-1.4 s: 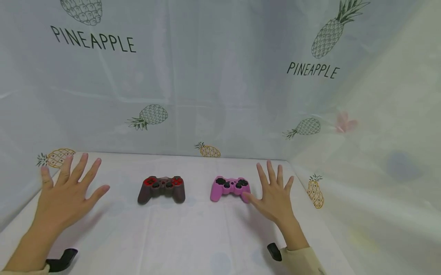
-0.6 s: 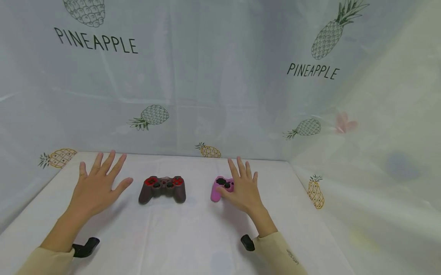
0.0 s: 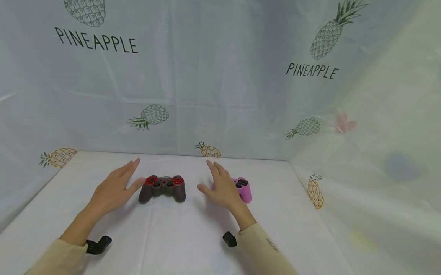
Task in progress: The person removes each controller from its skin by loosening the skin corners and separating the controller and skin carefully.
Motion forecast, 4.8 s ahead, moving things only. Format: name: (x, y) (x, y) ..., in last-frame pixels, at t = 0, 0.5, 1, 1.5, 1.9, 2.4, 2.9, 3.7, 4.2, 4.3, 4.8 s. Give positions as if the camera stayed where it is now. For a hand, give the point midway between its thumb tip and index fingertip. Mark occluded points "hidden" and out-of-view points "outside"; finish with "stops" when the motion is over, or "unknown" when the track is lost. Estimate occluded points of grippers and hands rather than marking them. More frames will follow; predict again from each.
red game controller in gray skin: (163, 186) (163, 186) (163, 186) (163, 186) (164, 186) (164, 185) (167, 180) (175, 182) (180, 184) stops
left hand: (139, 171) (143, 170) (145, 172) (146, 175) (148, 180) (148, 181) (153, 175) (159, 178) (163, 181) (164, 181) (166, 185)
right hand: (203, 175) (190, 175) (185, 176) (180, 178) (178, 180) (177, 183) (181, 178) (191, 181) (196, 184) (197, 185) (199, 188)

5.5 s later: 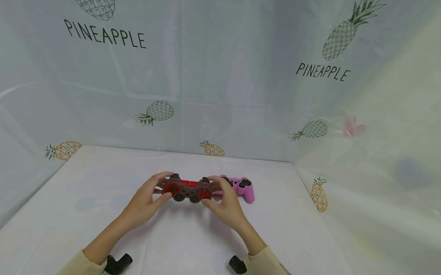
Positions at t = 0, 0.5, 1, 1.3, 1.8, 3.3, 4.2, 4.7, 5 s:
red game controller in gray skin: (187, 189) (188, 192) (190, 194) (189, 195) (186, 197) (183, 207) (183, 211) stops
left hand: (171, 187) (172, 188) (176, 191) (176, 193) (173, 196) (173, 200) (170, 202) (169, 206) (170, 202)
right hand: (204, 192) (206, 198) (207, 199) (207, 200) (205, 202) (198, 206) (197, 206) (200, 215) (201, 210)

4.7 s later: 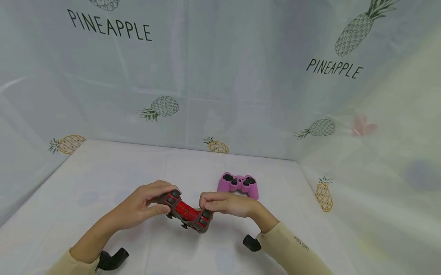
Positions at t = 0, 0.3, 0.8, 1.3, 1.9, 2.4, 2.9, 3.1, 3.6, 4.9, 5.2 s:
red game controller in gray skin: (186, 212) (186, 210) (182, 201) (179, 195) (185, 194) (188, 195) (191, 198) (190, 198) (185, 193) (183, 190) (186, 193)
left hand: (174, 204) (175, 200) (168, 195) (165, 186) (172, 188) (175, 190) (179, 195) (178, 194) (170, 185) (168, 187) (172, 189)
right hand: (205, 213) (206, 209) (209, 203) (208, 202) (207, 192) (200, 202) (202, 209) (203, 209) (209, 204) (210, 197) (212, 201)

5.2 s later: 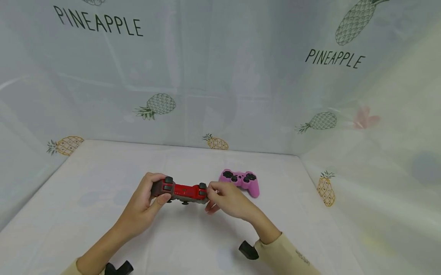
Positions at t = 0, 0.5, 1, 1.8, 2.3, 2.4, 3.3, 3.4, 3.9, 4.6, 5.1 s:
red game controller in gray skin: (183, 192) (181, 188) (177, 185) (187, 187) (192, 191) (192, 192) (195, 197) (195, 197) (195, 203) (191, 210) (189, 217)
left hand: (168, 189) (165, 186) (158, 178) (171, 182) (178, 187) (179, 188) (184, 194) (184, 193) (186, 198) (177, 207) (171, 215)
right hand: (210, 199) (212, 195) (210, 196) (199, 187) (200, 195) (201, 195) (203, 200) (203, 201) (203, 206) (200, 211) (199, 216)

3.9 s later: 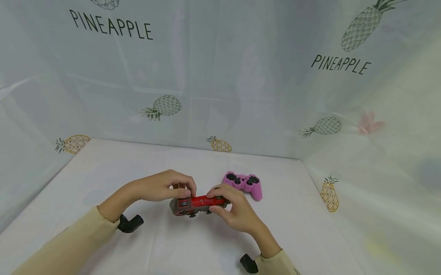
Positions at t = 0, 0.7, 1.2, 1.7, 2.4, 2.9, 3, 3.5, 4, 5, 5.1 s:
red game controller in gray skin: (199, 204) (196, 211) (193, 217) (195, 217) (205, 203) (209, 196) stops
left hand: (191, 198) (182, 207) (176, 215) (173, 219) (182, 201) (182, 197) (183, 197) (183, 194) (186, 190) (191, 191) (193, 193)
right hand: (208, 206) (204, 212) (203, 217) (205, 218) (213, 205) (217, 199) (218, 199) (219, 195) (218, 195) (216, 198) (216, 198)

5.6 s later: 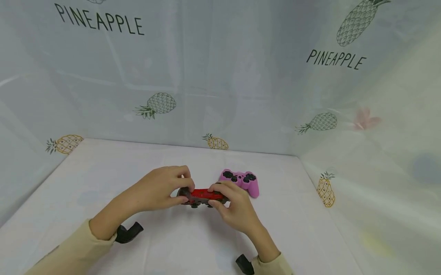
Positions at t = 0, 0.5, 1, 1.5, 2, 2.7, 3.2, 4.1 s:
left hand: (187, 201) (184, 208) (183, 207) (182, 198) (181, 200) (177, 198) (180, 188) (184, 197)

